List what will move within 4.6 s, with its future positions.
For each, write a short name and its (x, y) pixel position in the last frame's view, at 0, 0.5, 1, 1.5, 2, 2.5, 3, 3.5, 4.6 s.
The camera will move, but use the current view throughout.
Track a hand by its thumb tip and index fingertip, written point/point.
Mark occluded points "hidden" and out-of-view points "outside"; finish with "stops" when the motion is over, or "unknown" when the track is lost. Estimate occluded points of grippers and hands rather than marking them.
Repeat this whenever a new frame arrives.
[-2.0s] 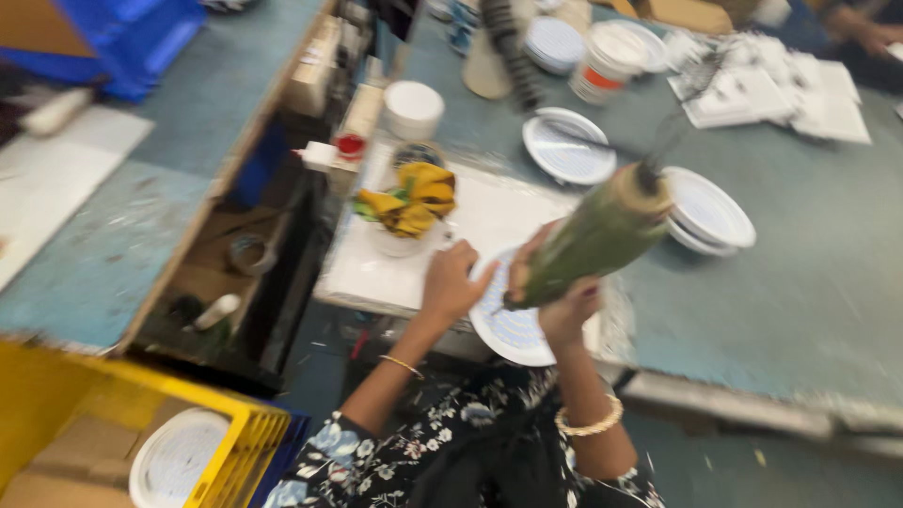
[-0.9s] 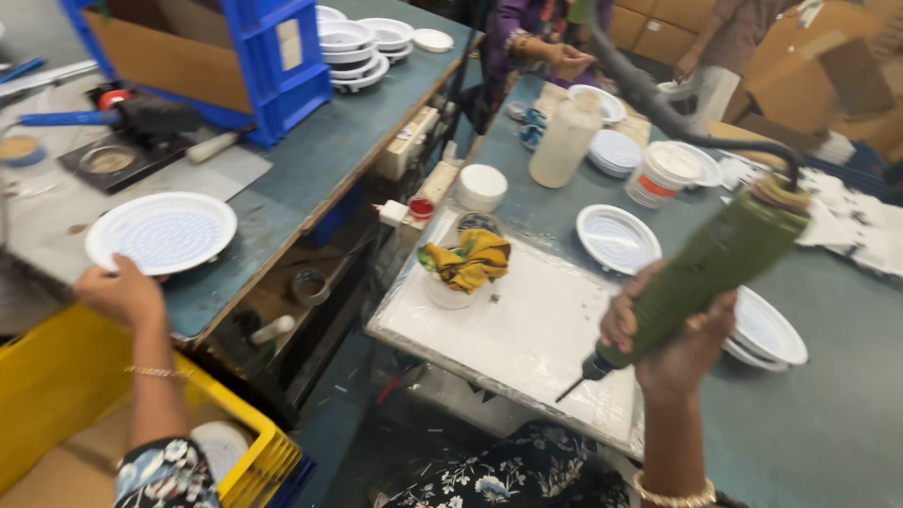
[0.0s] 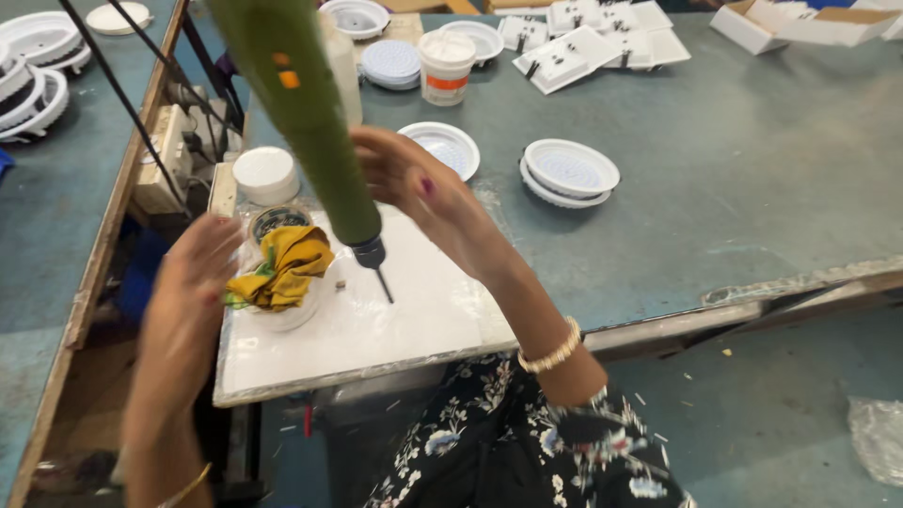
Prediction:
green electric screwdriver: (299, 99) (217, 35) (244, 139) (206, 77) stops
round white LED light housing: (571, 167) (573, 178) (568, 171) (430, 312) (418, 334) (428, 338) stops
left hand: (210, 286)/(210, 221) (272, 169)/(224, 127) (250, 212)/(206, 180) (340, 304)/(316, 265) (370, 346)/(361, 320) (425, 377)/(404, 301) (420, 376)/(414, 297) (439, 375)/(432, 307) (414, 377)/(448, 315)
right hand: (431, 190)/(366, 153) (567, 218)/(596, 195) (573, 194)/(589, 185) (483, 329)/(480, 308) (471, 318)/(465, 289) (472, 306)/(469, 285) stops

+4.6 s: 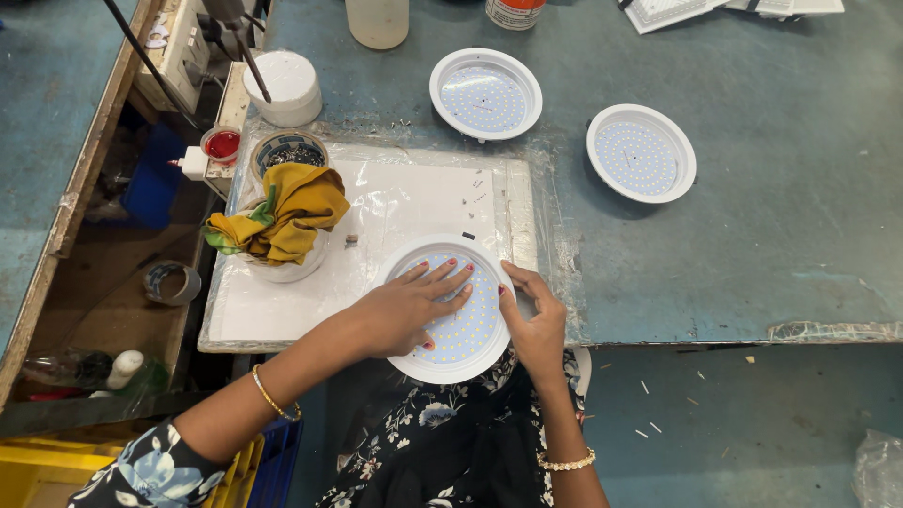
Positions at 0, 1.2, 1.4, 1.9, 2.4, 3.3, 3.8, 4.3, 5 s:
left hand: (421, 350)/(471, 291) (402, 333)/(479, 314) (402, 331)/(476, 312) (444, 355)/(451, 273) (430, 349)/(461, 279) (403, 270)/(396, 254) stops
right hand: (501, 291)/(506, 264) (502, 296)/(507, 271) (500, 295)/(507, 270) (499, 293)/(505, 269) (498, 293)/(505, 269) (466, 315)/(483, 270) (412, 347)/(430, 277) (405, 338)/(436, 275) (403, 330)/(442, 276)

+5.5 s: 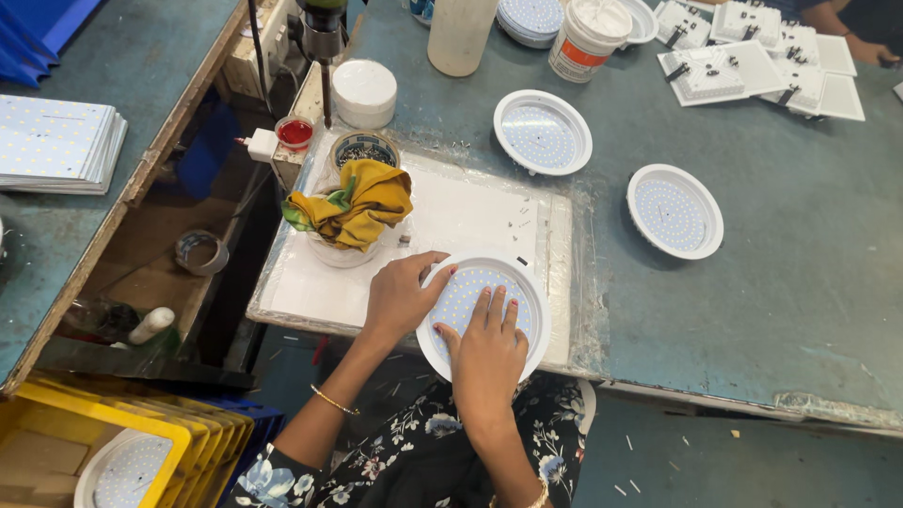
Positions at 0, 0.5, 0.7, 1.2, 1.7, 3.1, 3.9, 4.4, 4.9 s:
left hand: (452, 269)/(446, 257) (453, 270)/(448, 261) (453, 270)/(447, 263) (454, 273)/(449, 266) (456, 272)/(449, 265) (455, 272)/(449, 259) (461, 254)/(459, 246) (522, 215)/(523, 208) (313, 229)/(318, 218)
right hand: (438, 328)/(491, 292) (435, 322)/(495, 293) (435, 320)/(496, 293) (440, 313)/(501, 297) (444, 305)/(501, 299) (450, 346)/(493, 288) (453, 346)/(493, 289) (480, 329)/(494, 295) (403, 254)/(422, 197)

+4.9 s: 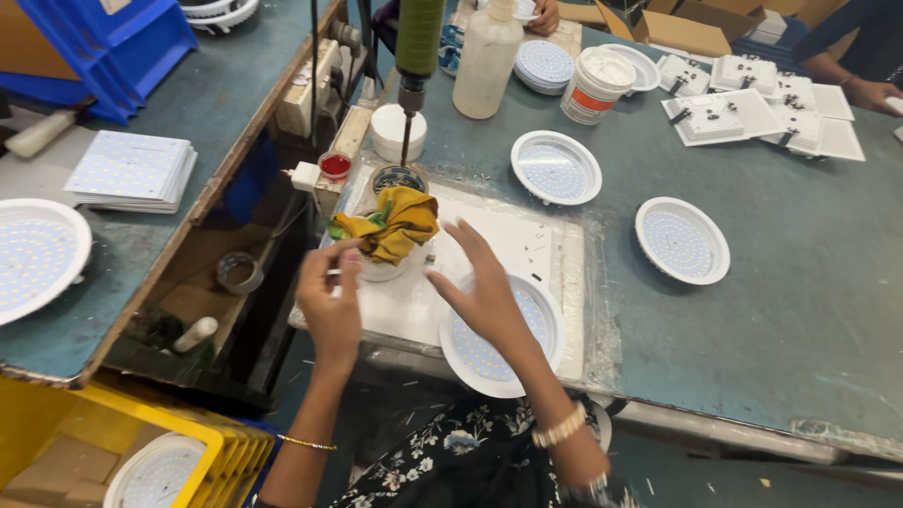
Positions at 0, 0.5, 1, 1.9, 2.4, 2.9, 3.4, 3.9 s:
yellow and green cloth: (391, 226) (370, 228) (441, 165) (383, 180) (408, 175) (408, 186) stops
left hand: (355, 254)/(359, 245) (348, 252)/(330, 234) (372, 265)/(349, 227) (369, 264)/(348, 227) (349, 259)/(341, 243) (344, 262)/(340, 248) (349, 263)/(344, 250) (366, 267)/(365, 253)
right hand: (432, 279)/(450, 228) (381, 231)/(391, 211) (460, 164)/(464, 170) (392, 201)/(394, 164) (391, 211)/(400, 210) (358, 264)/(366, 264) (371, 277)/(386, 267) (373, 302)/(385, 270)

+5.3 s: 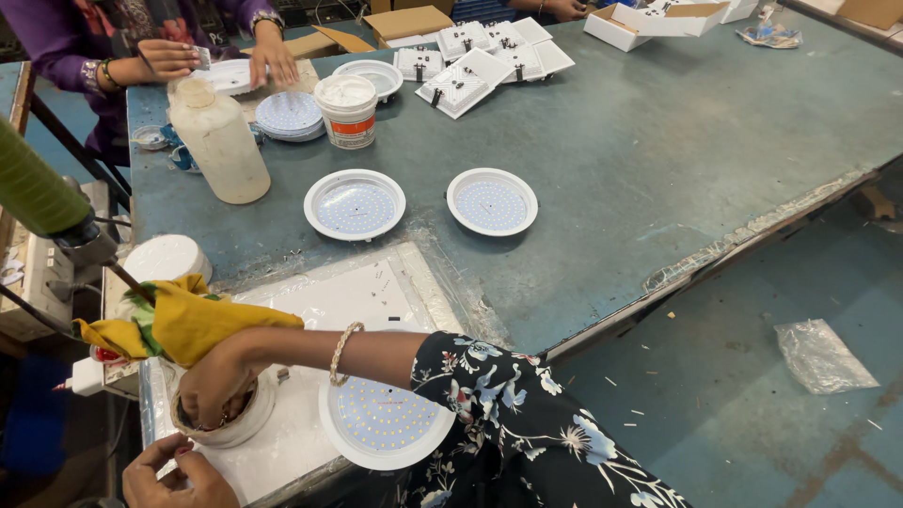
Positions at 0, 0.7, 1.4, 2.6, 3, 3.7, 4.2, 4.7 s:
green electric screwdriver: (34, 190) (34, 190) (34, 190) (34, 190) (34, 190) (34, 190) (34, 190) outside
yellow and green cloth: (183, 325) (183, 325) (183, 325) (158, 381) (166, 415) stops
bunch of small screws: hidden (236, 334) (362, 282) stops
left hand: (181, 458)/(182, 451) (160, 462)/(156, 453) (157, 448)/(150, 440) (174, 443)/(154, 421) (206, 452)/(190, 441) (329, 272)/(325, 269) (328, 300)/(320, 300) (302, 447)/(294, 428)
right hand: (215, 428)/(217, 425) (246, 328)/(236, 327) (367, 276)/(356, 273) (200, 467)/(191, 423) (324, 398)/(298, 371) (426, 304)/(416, 303) (424, 253)/(417, 255) outside

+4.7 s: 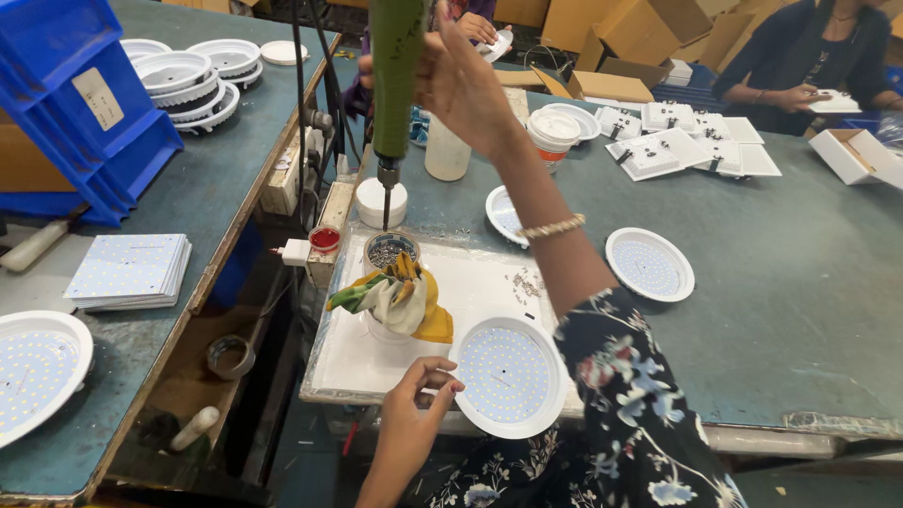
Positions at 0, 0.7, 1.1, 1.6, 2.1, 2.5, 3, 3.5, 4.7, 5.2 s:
green electric screwdriver: (395, 78) (629, 211) (632, 240) (651, 248) (551, 284) (543, 285) (540, 283) (536, 292) (530, 289) (541, 279)
left hand: (455, 384)/(454, 367) (479, 401)/(453, 353) (486, 409)/(468, 370) (489, 414)/(460, 360) (449, 381)/(446, 386) (452, 377)/(452, 393) (452, 376)/(452, 392) (452, 375)/(451, 391) (464, 362)/(451, 380) (458, 361)/(449, 379)
right hand: (451, 28)/(382, 43) (750, 202)/(591, 238) (652, 281)/(577, 243) (670, 285)/(589, 250) (536, 325)/(510, 282) (526, 325)/(506, 282) (529, 325)/(509, 290) (518, 336)/(501, 293) (507, 330)/(495, 286) (520, 313)/(502, 274)

